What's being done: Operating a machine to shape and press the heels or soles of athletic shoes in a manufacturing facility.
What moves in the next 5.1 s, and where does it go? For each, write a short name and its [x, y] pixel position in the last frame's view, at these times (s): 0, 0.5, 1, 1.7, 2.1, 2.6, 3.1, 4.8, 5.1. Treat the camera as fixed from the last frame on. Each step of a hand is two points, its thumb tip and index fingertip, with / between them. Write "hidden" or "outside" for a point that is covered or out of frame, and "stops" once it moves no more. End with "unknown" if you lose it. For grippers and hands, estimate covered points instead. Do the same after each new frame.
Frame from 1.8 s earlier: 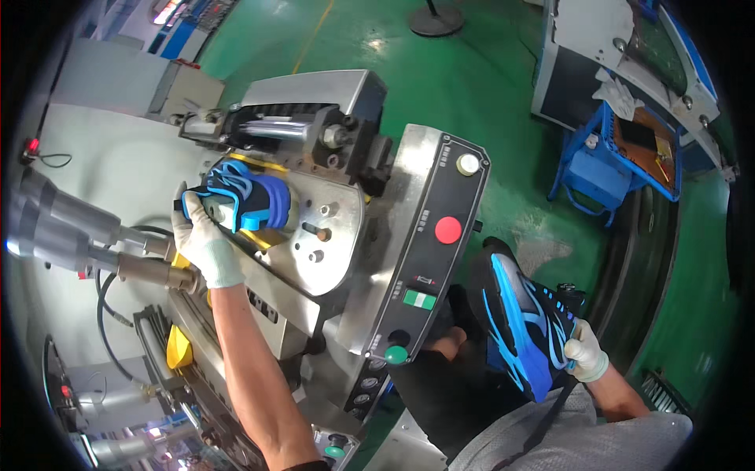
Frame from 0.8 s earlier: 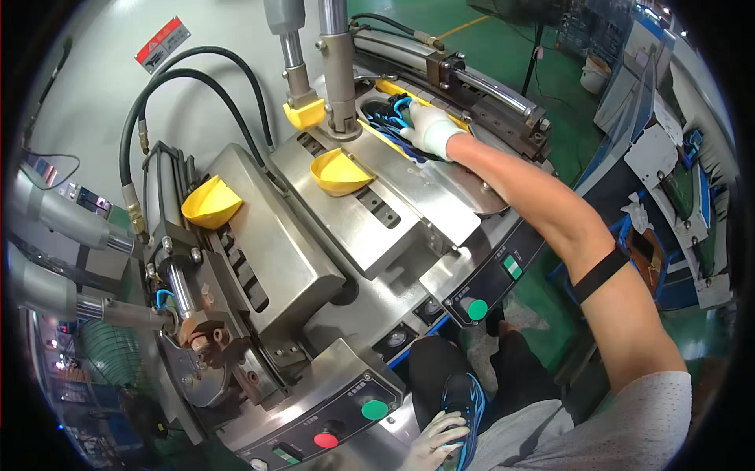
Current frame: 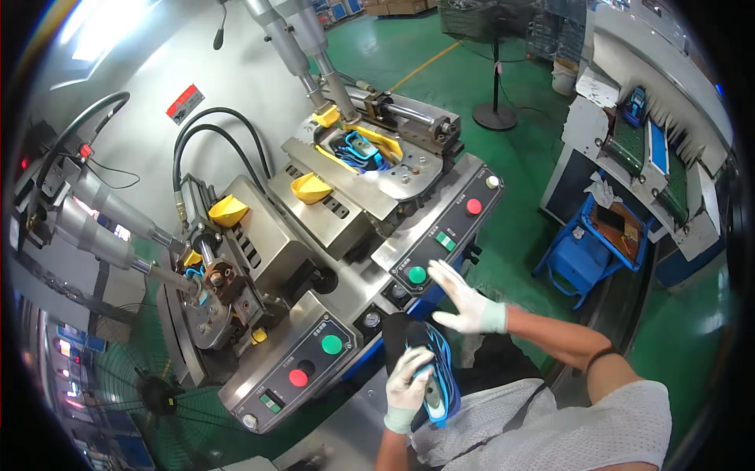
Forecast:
black and blue athletic shoe: [434, 371] [652, 238] [688, 184] [679, 163] stops
black and blue athletic shoe: hidden hidden hidden hidden outside outside [323, 453] [232, 290] [243, 282]
black and blue athletic shoe: [195, 278] [195, 278] [195, 278] [195, 278] [195, 278] [195, 278] [195, 278] [332, 452] [330, 453]
left hand: [429, 371]/[429, 355] [614, 317]/[633, 287] [466, 367]/[461, 351] [441, 377]/[436, 363] outside outside [315, 436]/[289, 402] [368, 455]/[337, 457] [364, 457]/[344, 455]
right hand: [435, 320]/[430, 271] [587, 304]/[606, 279] [676, 188]/[683, 193] [595, 253]/[606, 242] [429, 333]/[414, 314] [407, 368]/[387, 356] [357, 413]/[348, 418] [218, 284]/[224, 279] [231, 284]/[240, 272]

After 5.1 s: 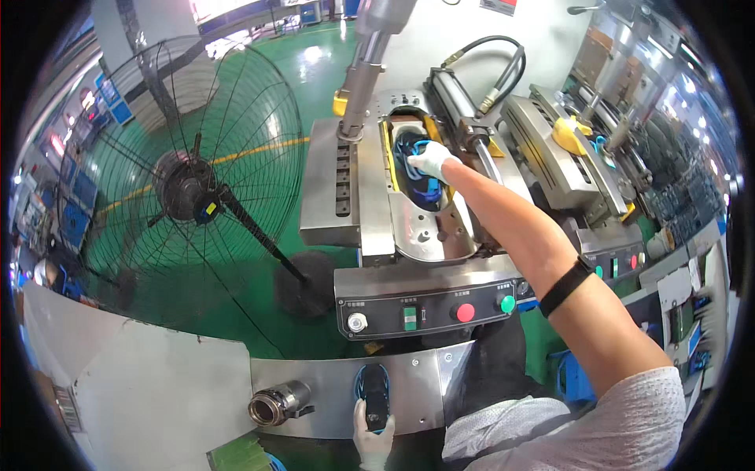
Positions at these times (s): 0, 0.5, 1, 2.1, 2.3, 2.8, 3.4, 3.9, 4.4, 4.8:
black and blue athletic shoe: [419, 168] [461, 145] stops
black and blue athletic shoe: [374, 396] [388, 399] [499, 384] [693, 316] hidden hidden hidden hidden hidden [700, 302]
black and blue athletic shoe: outside outside outside outside outside outside outside outside [435, 426] [593, 339]
left hand: [390, 416]/[366, 402] [393, 407]/[364, 396] [494, 364]/[488, 362] [540, 385]/[544, 363] [517, 381]/[519, 363] outside outside outside [413, 437]/[410, 429] [596, 318]/[609, 290]
right hand: [410, 159]/[419, 157] [484, 323]/[489, 284] [515, 421]/[512, 366] [686, 312]/[687, 325] [663, 321]/[668, 319] [546, 342]/[545, 317] [525, 327]/[520, 305] [519, 341]/[512, 317] [479, 427]/[465, 395] [564, 362]/[562, 341]

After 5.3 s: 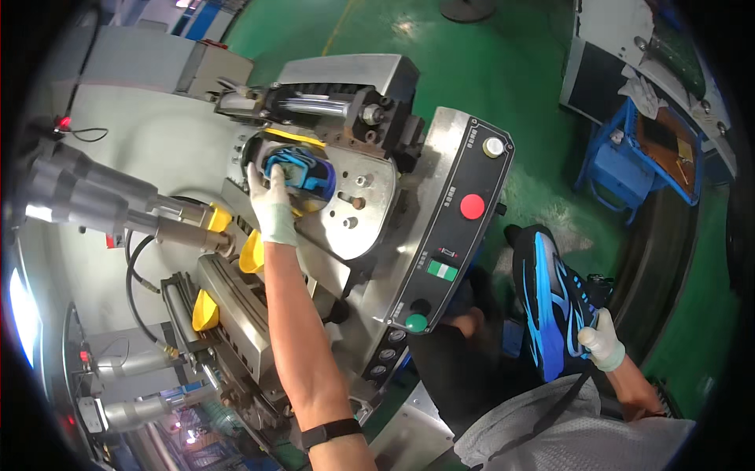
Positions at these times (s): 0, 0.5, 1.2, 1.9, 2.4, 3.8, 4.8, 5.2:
black and blue athletic shoe: [295, 172] [274, 176] [432, 418] [430, 418] [451, 422] hidden hidden hidden
black and blue athletic shoe: [554, 303] [549, 298] [279, 176] [231, 175] stops
black and blue athletic shoe: outside outside outside outside outside outside [460, 467] outside
left hand: [273, 166]/[251, 161] [215, 185]/[213, 176] [447, 424]/[446, 415] [445, 422]/[445, 410] [448, 402]/[444, 391] [460, 404]/[454, 395] [458, 470]/outside outside/[356, 469]
right hand: [580, 333]/[563, 305] [578, 332]/[562, 304] [292, 166]/[310, 134] [350, 307]/[301, 264] [505, 395]/[491, 350] [707, 145]/[708, 133] [453, 394]/[434, 371] [400, 456]/[410, 458]

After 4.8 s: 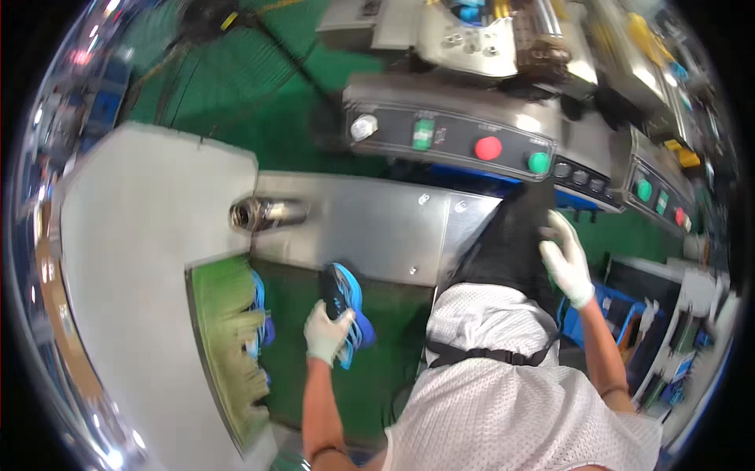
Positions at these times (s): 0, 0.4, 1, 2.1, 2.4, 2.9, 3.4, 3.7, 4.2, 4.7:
black and blue athletic shoe: [468, 12] [468, 12] [448, 6] [366, 237] [361, 233] [375, 244] [495, 253] [614, 292] [689, 333] hidden
black and blue athletic shoe: [347, 311] [500, 252] [625, 235] outside [467, 3] outside stops
left hand: [351, 313]/[333, 308] [411, 243]/[402, 188] outside [372, 270]/[350, 247] [372, 266]/[352, 243] [387, 262]/[358, 239] [471, 227]/[473, 219] [617, 287]/[635, 255] [561, 284]/[580, 259] [533, 270]/[534, 241]
right hand: [544, 247]/[552, 216] [473, 240]/[438, 252] [606, 310]/[596, 245] outside outside/[469, 0] [474, 148]/[495, 81] [504, 307]/[513, 235] [588, 307]/[608, 276] [691, 326]/[686, 340] [683, 329]/[683, 329]

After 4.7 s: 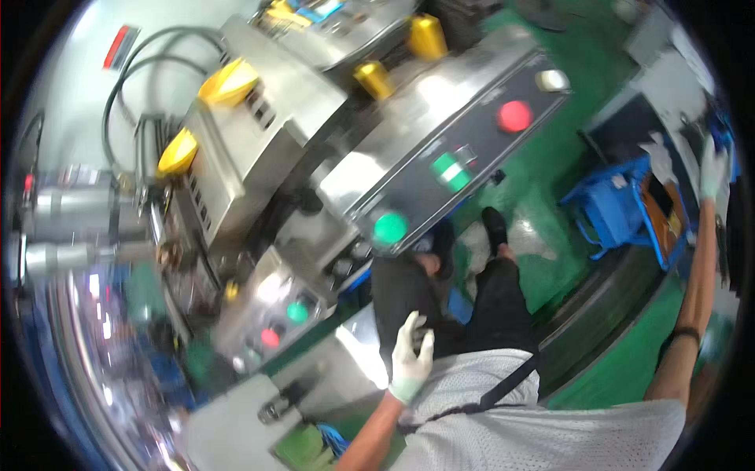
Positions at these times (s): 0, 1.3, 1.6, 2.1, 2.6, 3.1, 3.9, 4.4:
black and blue athletic shoe: [316, 12] [316, 12] [316, 12] [316, 12] [316, 12] [343, 50] [349, 343] [363, 333]
black and blue athletic shoe: hidden [398, 468] [379, 439] [316, 418] [444, 340] [546, 248] [418, 81] [351, 41]
left hand: [429, 336]/[412, 314] outside [397, 439]/[394, 441] [325, 404]/[327, 398] [338, 206]/[306, 160] [321, 26]/[312, 19] [354, 337]/[366, 322] [378, 353]/[387, 341]
right hand: [706, 134]/[706, 129] [404, 272]/[379, 253] [409, 290]/[389, 269] [364, 407]/[339, 381] [478, 338]/[474, 304] [561, 298]/[551, 271] [485, 100]/[488, 99] [355, 44]/[368, 30]

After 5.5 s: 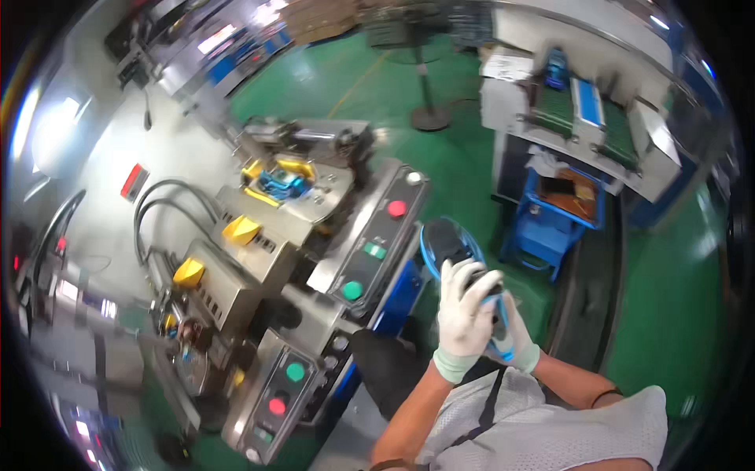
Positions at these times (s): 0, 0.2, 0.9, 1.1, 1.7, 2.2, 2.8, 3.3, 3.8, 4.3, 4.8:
black and blue athletic shoe: [466, 277] [564, 210] hidden hidden hidden hidden hidden hidden hidden hidden hidden
black and blue athletic shoe: [178, 344] [178, 344] [178, 344] [178, 344] [178, 344] [178, 344] [201, 344] [195, 351] [308, 469] [349, 469] [347, 469]
black and blue athletic shoe: outside outside outside outside outside outside [333, 361] [361, 350] [270, 353] [212, 335] [220, 337]
left hand: [476, 304]/[476, 278] [559, 305]/[574, 265] [442, 381]/[435, 369] [421, 385]/[409, 375] outside outside [203, 351]/[185, 344] [187, 343]/[171, 341] outside [385, 467]/outside outside
right hand: [471, 355]/[488, 290] [574, 251]/[578, 233] unknown

